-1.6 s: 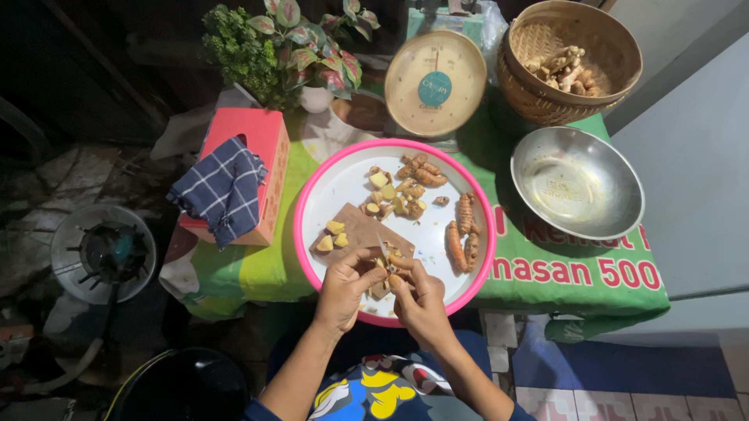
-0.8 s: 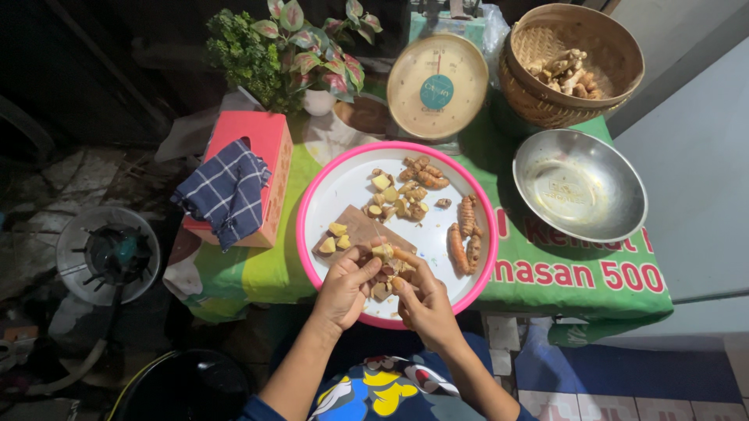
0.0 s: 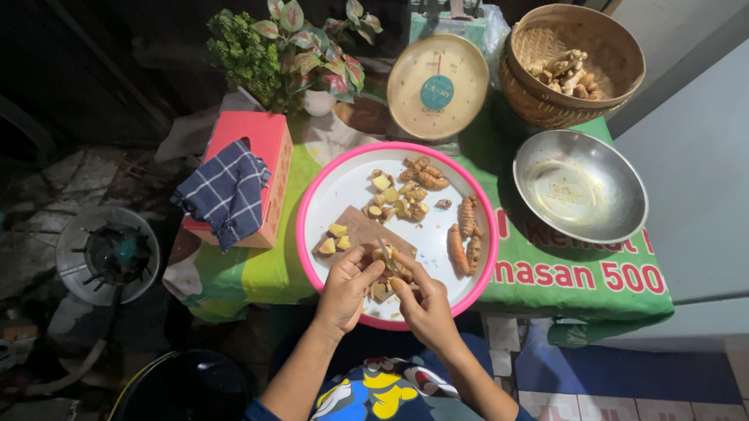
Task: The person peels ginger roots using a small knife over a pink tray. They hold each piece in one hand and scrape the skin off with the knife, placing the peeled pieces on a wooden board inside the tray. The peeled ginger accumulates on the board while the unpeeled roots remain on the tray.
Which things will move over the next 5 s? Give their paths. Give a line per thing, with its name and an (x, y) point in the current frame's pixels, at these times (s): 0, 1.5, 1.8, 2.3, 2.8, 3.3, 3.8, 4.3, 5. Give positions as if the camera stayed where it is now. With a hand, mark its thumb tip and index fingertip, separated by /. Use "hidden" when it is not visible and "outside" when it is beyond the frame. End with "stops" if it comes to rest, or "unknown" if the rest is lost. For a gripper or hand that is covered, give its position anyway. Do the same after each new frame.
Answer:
small knife: (386, 255) (412, 259) (397, 269) (420, 259) (419, 258) (425, 262) (428, 262) (417, 260) (397, 267)
peeled ginger chunk: (382, 257) (386, 259) (381, 258) (339, 241) (344, 231) (400, 242) stops
small brown-skinned ginger chunk: (373, 212) (373, 212) (373, 212) (373, 212) (373, 212) (373, 212) (378, 228) (384, 245) (391, 258)
left hand: (381, 263)/(384, 246) (373, 263)/(378, 254) (372, 265)/(375, 251) (346, 249)/(341, 228) (349, 242)/(356, 234) (393, 263)/(400, 255) (379, 212)/(380, 193) (374, 238)/(380, 231) (386, 271)/(395, 248)
right hand: (394, 283)/(394, 252) (416, 272)/(406, 263) (401, 284)/(401, 260) (423, 265)/(412, 252) (423, 269)/(414, 260) (428, 260)/(415, 270) (437, 261)/(419, 272) (424, 269)/(416, 252) (405, 294)/(404, 258)

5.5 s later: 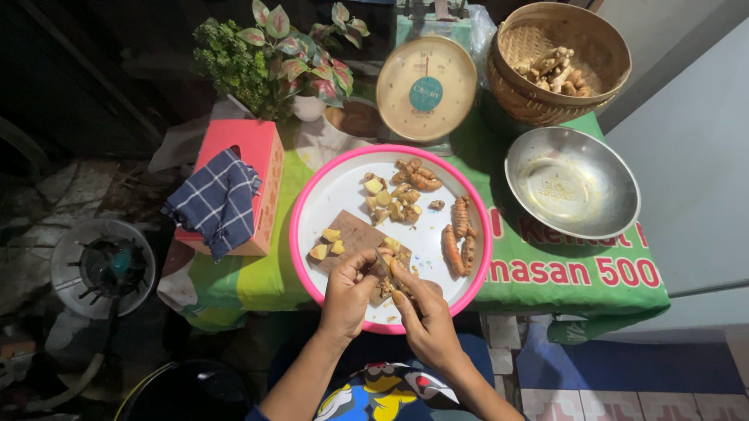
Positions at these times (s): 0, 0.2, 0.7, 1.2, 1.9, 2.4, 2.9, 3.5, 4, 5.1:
small knife: (391, 274) (391, 275) (396, 266) (413, 257) (390, 275) (388, 273) (390, 258) (395, 274) (385, 272) (411, 262)
left hand: (382, 272)/(389, 253) (386, 272)/(392, 257) (390, 269)/(394, 259) (385, 265)/(388, 251) (376, 277)/(388, 253) (376, 277)/(387, 259) (391, 278)/(395, 269) (383, 268)/(387, 257) (376, 271)/(385, 256) (375, 266)/(380, 247)
right hand: (397, 299)/(394, 270) (396, 293)/(393, 268) (401, 288)/(398, 264) (423, 275)/(403, 269) (397, 295)/(392, 260) (397, 297)/(393, 266) (401, 292)/(397, 269) (403, 293)/(399, 261) (394, 296)/(389, 263) (422, 276)/(408, 260)

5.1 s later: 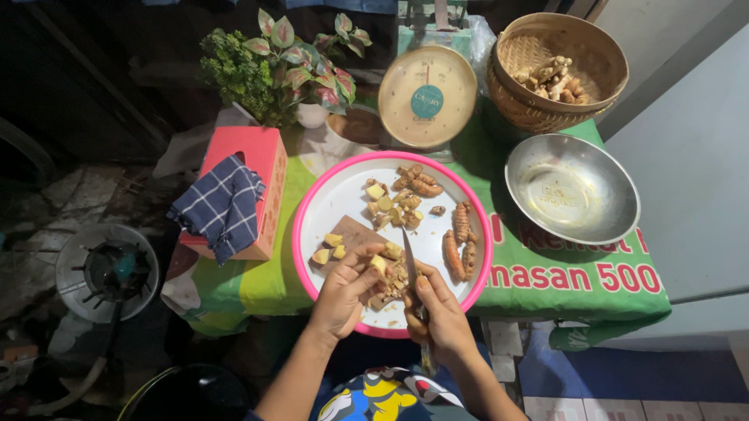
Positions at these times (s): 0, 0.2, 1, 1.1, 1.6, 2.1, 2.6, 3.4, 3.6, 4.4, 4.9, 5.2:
small knife: (411, 267) (411, 264) (385, 276) (386, 276) (388, 272) (393, 261) (389, 279) (386, 273) (390, 269) (403, 282) (386, 279) (384, 276)
left hand: (375, 271)/(381, 252) (373, 268)/(383, 245) (378, 276)/(382, 258) (378, 276)/(382, 259) (382, 277)/(386, 262) (389, 279)/(394, 265) (377, 276)/(381, 258) (383, 282)/(385, 264) (388, 282)/(389, 268) (376, 270)/(379, 253) (378, 272)/(384, 258) (373, 276)/(381, 260)
right hand: (422, 281)/(408, 265) (420, 276)/(404, 293) (395, 304)/(392, 268) (395, 304)/(391, 269) (394, 296)/(394, 267) (401, 286)/(398, 267) (395, 301)/(395, 265) (393, 296)/(393, 269) (397, 295)/(397, 273) (406, 292)/(406, 268) (395, 302)/(390, 269) (392, 299)/(387, 271)

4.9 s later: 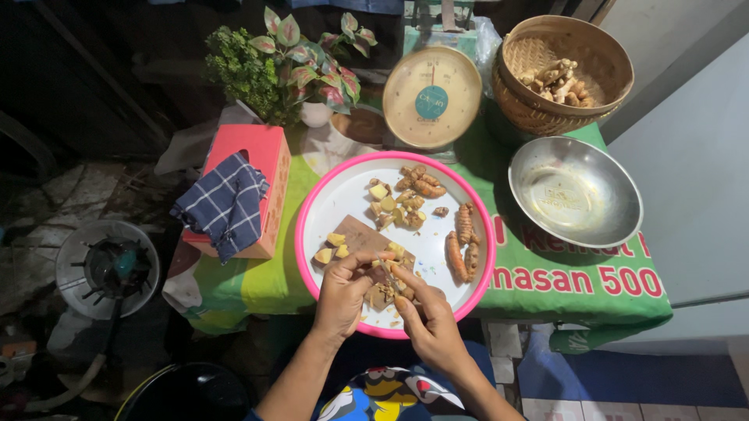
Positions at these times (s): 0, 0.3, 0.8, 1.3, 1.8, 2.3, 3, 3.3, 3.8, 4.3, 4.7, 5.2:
small knife: (390, 278) (388, 275) (390, 273) (391, 269) (396, 279) (392, 269) (406, 262) (393, 275) (386, 275) (393, 278) stops
right hand: (398, 301)/(394, 268) (396, 298)/(391, 270) (396, 293)/(393, 270) (400, 292)/(398, 274) (404, 294)/(402, 267) (397, 294)/(398, 268) (415, 285)/(414, 275) (399, 298)/(401, 266) (395, 300)/(396, 267) (400, 298)/(397, 270) (403, 289)/(396, 265) (401, 294)/(406, 274)

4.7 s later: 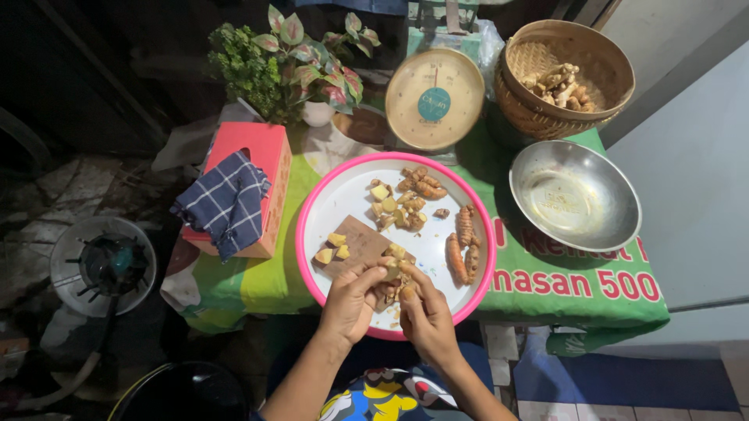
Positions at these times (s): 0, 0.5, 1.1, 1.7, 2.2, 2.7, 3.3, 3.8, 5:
small knife: (401, 281) (400, 276) (393, 271) (411, 265) (391, 274) (395, 269) (411, 281) (394, 269) (395, 266)
right hand: (405, 289)/(398, 265) (403, 294)/(408, 275) (399, 295)/(398, 268) (418, 287)/(411, 264) (399, 301)/(398, 268) (402, 295)/(403, 268) (414, 282)/(412, 274) (401, 293)/(402, 261) (402, 292)/(406, 258)

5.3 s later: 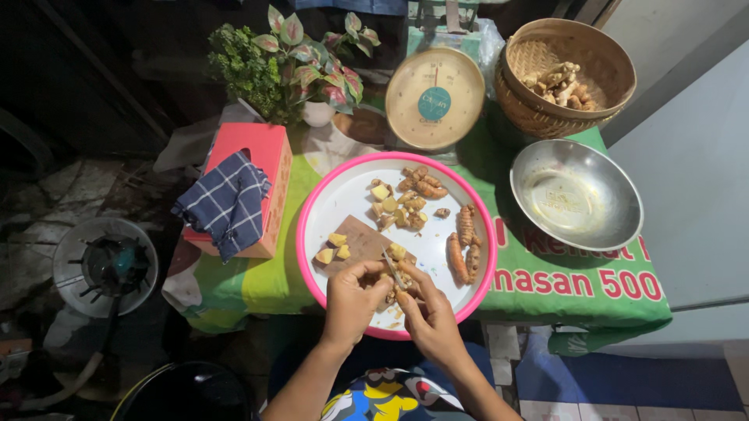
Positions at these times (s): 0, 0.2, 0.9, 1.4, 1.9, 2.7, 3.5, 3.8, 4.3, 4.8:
small knife: (393, 269) (394, 269) (415, 262) (405, 265) (407, 284) (389, 279) (396, 286) stops
small brown-skinned ginger chunk: (386, 278) (386, 277) (383, 271) (393, 269) stops
right hand: (402, 298)/(401, 264) (399, 293)/(401, 260) (421, 283)/(410, 266) (414, 287)/(400, 267) (409, 294)/(408, 266) (400, 307)/(404, 271) (403, 306)/(402, 274) (401, 307)/(397, 274) (400, 311)/(399, 274) (401, 304)/(400, 271)

